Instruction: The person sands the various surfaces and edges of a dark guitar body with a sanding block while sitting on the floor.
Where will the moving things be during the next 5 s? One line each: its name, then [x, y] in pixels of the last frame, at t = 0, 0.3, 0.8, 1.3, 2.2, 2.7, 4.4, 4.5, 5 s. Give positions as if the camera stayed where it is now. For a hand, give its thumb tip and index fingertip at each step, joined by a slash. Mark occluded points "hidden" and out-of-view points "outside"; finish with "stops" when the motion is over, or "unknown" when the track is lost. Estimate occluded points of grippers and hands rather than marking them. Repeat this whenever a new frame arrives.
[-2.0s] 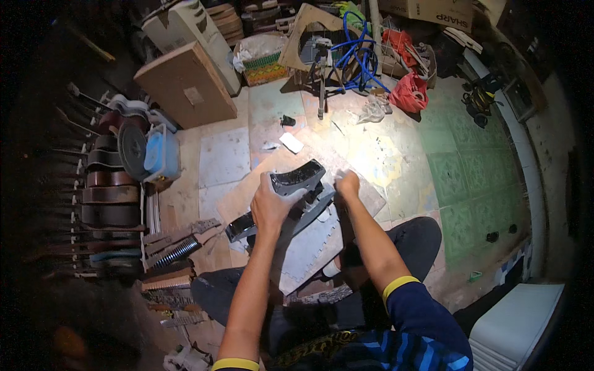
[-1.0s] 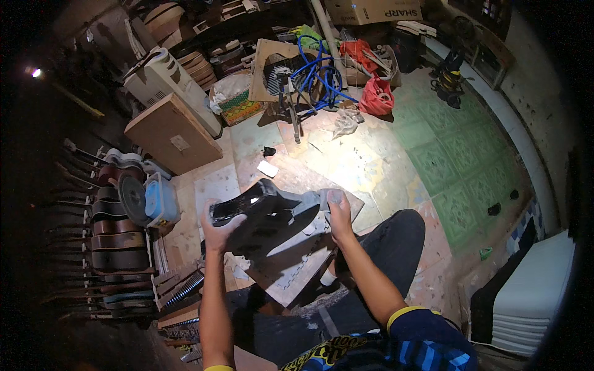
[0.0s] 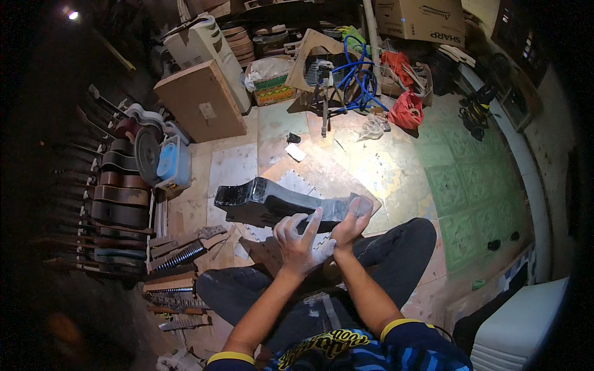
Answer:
dark guitar body: [283, 206] [288, 200] [288, 192] [289, 194] [290, 206] [288, 217] [295, 220] [289, 217] [295, 217]
small folded sandpaper pad: [359, 203] [368, 201] [371, 204] [371, 208] [364, 220] [309, 222] [303, 202] [296, 213] [293, 226]
left hand: [334, 239]/[320, 214] [320, 238]/[302, 214] [332, 236]/[314, 207] [334, 234]/[316, 206] [287, 208]/[250, 182] [296, 225]/[275, 207] [304, 223]/[283, 214] [300, 223]/[280, 214] [294, 227]/[272, 217]
right hand: [358, 199]/[352, 198] [369, 196]/[367, 187] [368, 198]/[365, 192] [369, 202]/[370, 193] [362, 215]/[359, 210] [313, 217]/[311, 212] [293, 211]/[306, 211] [292, 207]/[305, 209] [290, 213]/[302, 214]

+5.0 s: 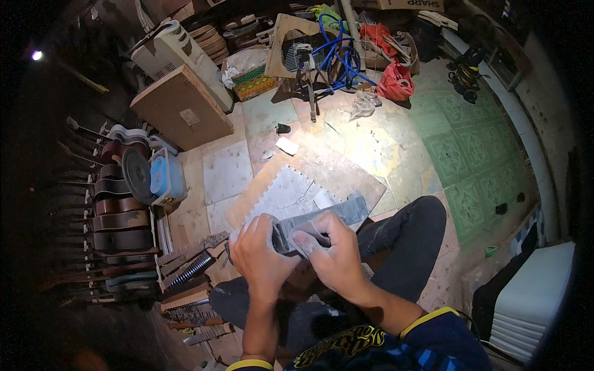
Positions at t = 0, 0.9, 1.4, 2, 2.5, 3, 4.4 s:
dark guitar body: [299, 227] [290, 236] [293, 226] [288, 235] [291, 238] [287, 235] [282, 230]
small folded sandpaper pad: [299, 241] [294, 226] [296, 235] [295, 233] [298, 226] [296, 222] [335, 257]
left hand: [300, 237]/[275, 231] [304, 236]/[282, 232] [302, 232]/[280, 229] [301, 236]/[279, 230] [304, 235]/[278, 230] [300, 233]/[274, 226] [253, 249]/[242, 232]
right hand: [292, 227]/[306, 225] [294, 224]/[313, 225] [295, 233]/[312, 229] [292, 231]/[305, 228] [295, 226]/[310, 227] [292, 223]/[309, 224] [336, 251]/[341, 254]

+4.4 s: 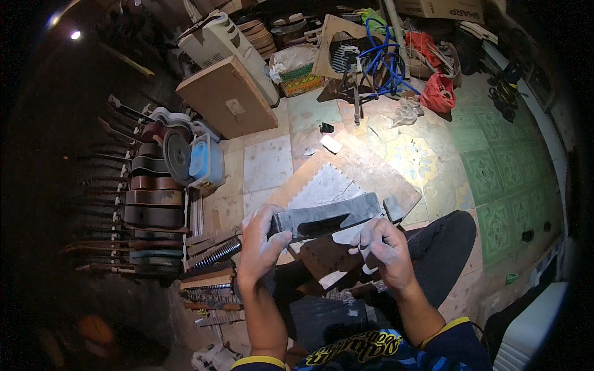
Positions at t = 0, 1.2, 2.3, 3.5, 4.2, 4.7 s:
dark guitar body: [320, 221] [322, 228] [326, 230] [329, 233] [330, 233] [333, 242]
small folded sandpaper pad: [368, 252] [332, 245] [337, 245] [340, 246] [340, 245] [346, 239]
left hand: [290, 234]/[281, 218] [323, 235]/[309, 224] [334, 237]/[314, 224] [337, 239]/[316, 225] [340, 241]/[320, 226] [343, 247]/[324, 234]
right hand: [369, 245]/[373, 250] [323, 243]/[334, 234] [333, 237]/[342, 235] [333, 242]/[343, 239] [335, 238]/[344, 235] [339, 233]/[346, 229]

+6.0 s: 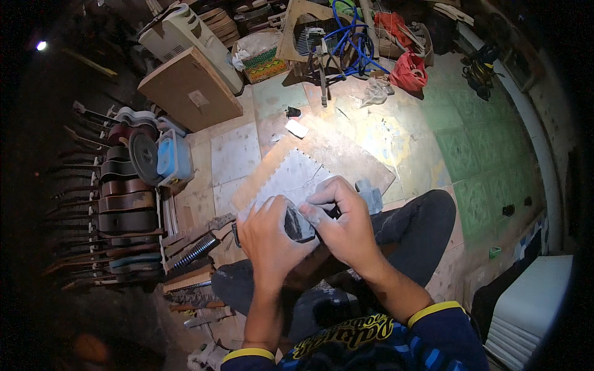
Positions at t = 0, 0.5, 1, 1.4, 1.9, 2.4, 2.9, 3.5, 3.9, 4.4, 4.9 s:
dark guitar body: [301, 225] [297, 226] [299, 228] [301, 230] [308, 204] [283, 207] [276, 206] [278, 207] [296, 207] [297, 223] [309, 220]
small folded sandpaper pad: [308, 209] [305, 211] [303, 222] [311, 209] [327, 232] [336, 242] [339, 245] [326, 213] [319, 209] [291, 196] [299, 190]
right hand: [305, 224]/[316, 220] [302, 217]/[314, 212] [303, 224]/[310, 219] [302, 218]/[315, 212] [318, 241]/[327, 235] [328, 241]/[333, 232] [328, 261]/[330, 233] [337, 233]/[329, 214] [333, 234]/[323, 214] [320, 229]/[285, 209] [322, 222]/[296, 209]

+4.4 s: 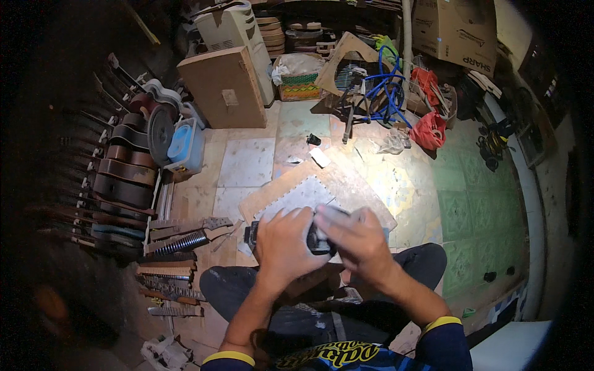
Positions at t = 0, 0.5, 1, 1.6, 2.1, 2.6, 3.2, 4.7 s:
dark guitar body: [317, 240] [330, 240] [339, 230] [349, 241] [335, 234] [330, 229] [328, 227] [276, 192]
small folded sandpaper pad: [324, 215] [333, 212] [336, 240] [348, 222] [348, 230] [339, 237] [339, 212] [339, 258]
left hand: [320, 243]/[306, 222] [337, 246]/[324, 225] [339, 246]/[333, 215] [351, 248]/[343, 208] [345, 242]/[336, 205] [340, 238]/[331, 204] [330, 232]/[323, 204] [231, 159]/[227, 158]
right hand: [339, 250]/[319, 225] [344, 244]/[327, 227] [352, 255]/[336, 242] [367, 254]/[351, 239] [356, 261]/[342, 243] [350, 256]/[339, 235] [349, 254]/[333, 233] [340, 261]/[337, 253]

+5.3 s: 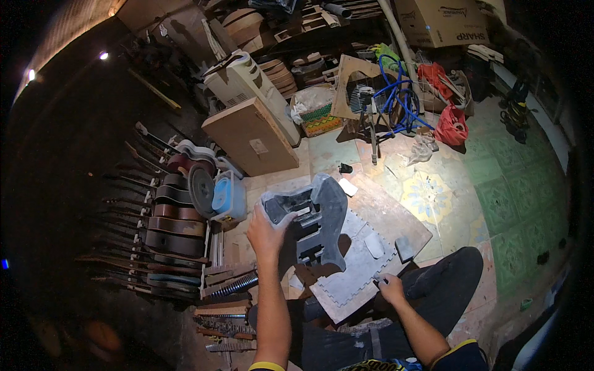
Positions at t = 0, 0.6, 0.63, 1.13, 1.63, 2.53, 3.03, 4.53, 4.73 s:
dark guitar body: [309, 223] [312, 226] [312, 226] [332, 222] [344, 212] [352, 213] [351, 213] [325, 225] [325, 227]
small folded sandpaper pad: [381, 280] [380, 280] [380, 280] [348, 229] [330, 213] [329, 214] [330, 221] hidden hidden
left hand: [291, 210]/[261, 200] [275, 203]/[263, 202] [277, 203]/[263, 202] [320, 223]/[297, 208] [323, 240]/[301, 215] [329, 240]/[310, 213] [325, 237]/[310, 213] [312, 250]/[286, 226] [312, 252]/[284, 230]
right hand: [380, 282]/[377, 275] [380, 283]/[378, 277] [380, 283]/[378, 277] [358, 252]/[353, 231] [339, 245]/[324, 219] [340, 245]/[326, 217] [342, 246]/[327, 219] [330, 254]/[314, 231] [325, 257]/[311, 232]

